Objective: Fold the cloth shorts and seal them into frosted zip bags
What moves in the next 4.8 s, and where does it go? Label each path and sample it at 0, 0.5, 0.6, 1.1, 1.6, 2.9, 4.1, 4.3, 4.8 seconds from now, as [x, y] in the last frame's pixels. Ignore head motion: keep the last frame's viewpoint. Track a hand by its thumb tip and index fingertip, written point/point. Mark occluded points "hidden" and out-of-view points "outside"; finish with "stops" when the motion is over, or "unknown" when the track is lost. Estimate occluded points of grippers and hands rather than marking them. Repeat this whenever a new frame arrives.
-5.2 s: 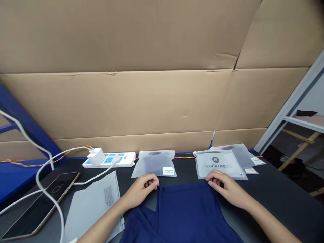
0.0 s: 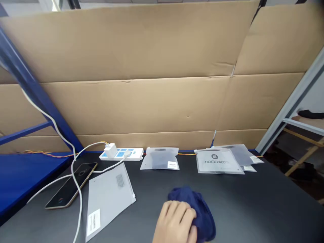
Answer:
navy blue shorts: hidden hidden [206, 212] [199, 201] [197, 190] [176, 188] [181, 205] [184, 214] [173, 192]
frosted zip bag with barcode label: [109, 199] [109, 199] [112, 196] [139, 210] [160, 212] [174, 211] [178, 218] [181, 222] [173, 214]

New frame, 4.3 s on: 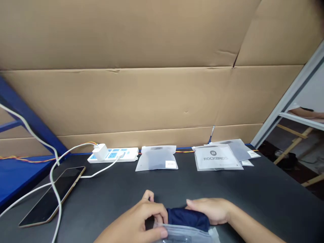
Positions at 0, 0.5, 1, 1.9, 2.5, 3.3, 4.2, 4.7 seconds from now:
navy blue shorts: [186, 219] [174, 195] [180, 215] [182, 213] hidden hidden hidden hidden
frosted zip bag with barcode label: [187, 236] [176, 226] [174, 237] [175, 234] [173, 229] [180, 225] [162, 195] [159, 155]
left hand: [164, 233]/[164, 229] [160, 203]/[165, 192] [167, 210]/[157, 222] [168, 217]/[162, 229] [166, 216]/[160, 219] [172, 210]/[170, 219] [140, 174]/[144, 179] [151, 187]/[156, 191]
right hand: [186, 201]/[186, 223] [184, 188]/[182, 191] [184, 204]/[191, 219] [183, 207]/[176, 217] [183, 212]/[179, 207] [178, 204]/[185, 211] [184, 188]/[169, 180] [162, 172]/[160, 156]

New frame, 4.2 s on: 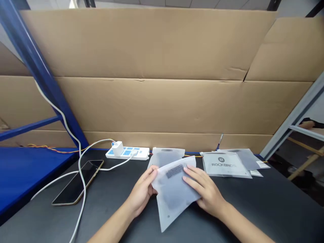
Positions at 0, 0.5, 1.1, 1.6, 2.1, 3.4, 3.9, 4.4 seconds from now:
frosted zip bag with barcode label: [174, 189] [169, 155] stops
frosted zip bag with ROCKBROS logo: [225, 165] [225, 165] [223, 163] [211, 173] [197, 222] [176, 206] [181, 219] [117, 206]
black shorts: hidden hidden hidden hidden hidden hidden [192, 207] [203, 199]
left hand: [157, 168]/[159, 173] [165, 181]/[168, 186] [171, 191]/[173, 196] [170, 191]/[172, 194] [176, 206]/[177, 207] [160, 170]/[158, 178] [175, 185]/[174, 192] [133, 169]/[132, 171]
right hand: [194, 187]/[182, 176] [172, 171]/[170, 156] [228, 175]/[218, 164] [217, 188]/[213, 187] [194, 212]/[192, 211] [195, 191]/[190, 195] [187, 219]/[185, 217] [209, 194]/[204, 189]

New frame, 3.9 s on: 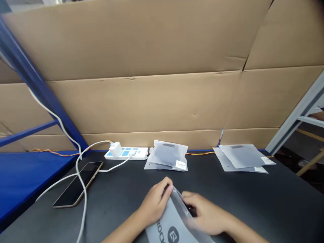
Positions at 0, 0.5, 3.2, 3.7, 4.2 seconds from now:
frosted zip bag with ROCKBROS logo: [175, 224] [114, 207] [111, 200] stops
black shorts: [190, 208] [204, 199] hidden [189, 218] [184, 206]
left hand: [172, 186]/[172, 193] [130, 170]/[131, 172] unknown
right hand: [185, 221]/[183, 219] [210, 194]/[205, 188] unknown

